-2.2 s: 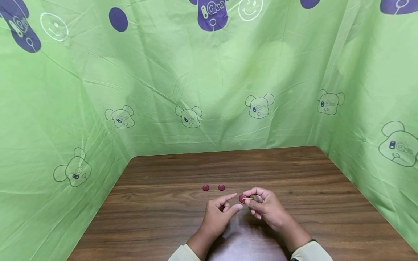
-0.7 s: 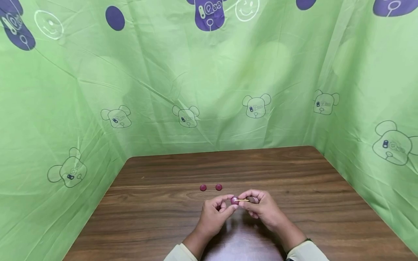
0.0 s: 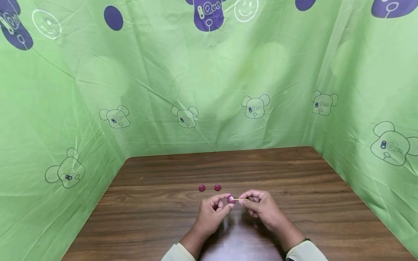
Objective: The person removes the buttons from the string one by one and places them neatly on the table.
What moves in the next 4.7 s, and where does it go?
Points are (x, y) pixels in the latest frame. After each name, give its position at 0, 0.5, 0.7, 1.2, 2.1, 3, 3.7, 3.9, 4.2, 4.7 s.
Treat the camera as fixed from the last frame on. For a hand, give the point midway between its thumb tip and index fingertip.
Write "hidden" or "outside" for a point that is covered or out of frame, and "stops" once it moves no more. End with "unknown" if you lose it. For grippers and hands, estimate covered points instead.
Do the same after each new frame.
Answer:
red button: (231, 199) (229, 198) (228, 197) (229, 197) (231, 192) (232, 186) stops
yellow string: (239, 199) (239, 197) (239, 196) (241, 193) (244, 192) stops
left hand: (232, 204) (230, 202) (230, 201) (230, 199) (231, 194) (232, 187) stops
right hand: (239, 204) (242, 200) (244, 199) (247, 196) (248, 194) stops

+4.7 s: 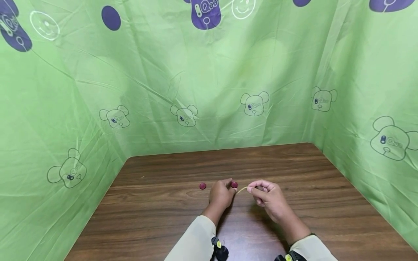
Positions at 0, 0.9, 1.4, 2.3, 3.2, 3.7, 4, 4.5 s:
gray-brown button: hidden hidden hidden (259, 192) (252, 197) (249, 200) stops
yellow string: (244, 188) (247, 190) (252, 191) (255, 195) (253, 202) stops
left hand: (234, 185) (230, 185) (232, 191) (236, 193) (246, 200) (248, 203) stops
right hand: (249, 190) (252, 189) (256, 191) (259, 195) (253, 202) stops

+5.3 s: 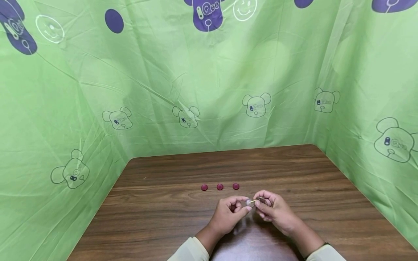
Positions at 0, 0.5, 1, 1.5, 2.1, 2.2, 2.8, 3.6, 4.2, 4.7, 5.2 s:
gray-brown button: (249, 202) (247, 201) (243, 198) (239, 197) (228, 196) (226, 196) (213, 194) (205, 194) stops
gray-brown button: (263, 201) (264, 198) (264, 195) (266, 194) stops
left hand: (249, 206) (248, 206) (244, 203) (239, 202) (228, 200) (226, 200) (213, 198) (203, 196) stops
right hand: (254, 205) (255, 202) (257, 200) (259, 199) stops

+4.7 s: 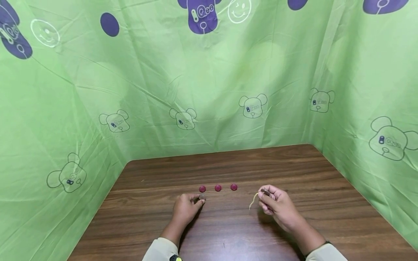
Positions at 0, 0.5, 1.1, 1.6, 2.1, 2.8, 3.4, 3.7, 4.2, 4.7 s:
gray-brown button: (266, 194) (265, 194) (265, 194) (263, 193) (260, 191) (259, 195) (259, 195) (256, 195) (254, 195) (252, 196)
left hand: (201, 201) (201, 201) (201, 201) (201, 202) (201, 202) (201, 196) (210, 197) (217, 199) (233, 201) (246, 199)

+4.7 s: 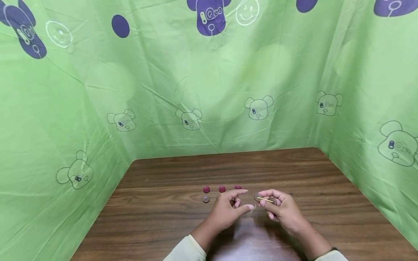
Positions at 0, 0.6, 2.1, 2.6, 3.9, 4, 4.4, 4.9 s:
gray-brown button: (257, 198) (256, 200) (251, 200) (244, 198) (233, 194) (233, 194) (225, 193) (222, 194)
left hand: (251, 201) (257, 202) (252, 203) (246, 201) (234, 198) (232, 197) (226, 196) (221, 195)
right hand: (258, 201) (258, 204) (258, 203) (261, 201) (268, 195) stops

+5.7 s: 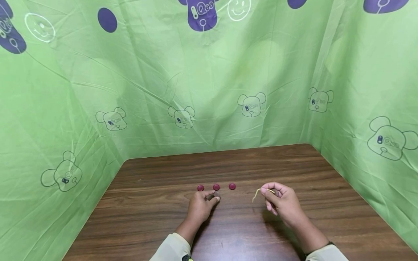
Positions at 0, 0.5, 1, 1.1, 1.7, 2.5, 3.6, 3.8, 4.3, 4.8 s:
left hand: (216, 197) (217, 199) (217, 199) (217, 199) (216, 198) (216, 195) (234, 198) (239, 199) (247, 198) (250, 199)
right hand: (261, 192) (261, 192) (261, 192) (260, 192) (260, 192) (261, 191) (258, 194) (258, 195) (256, 197) (254, 200)

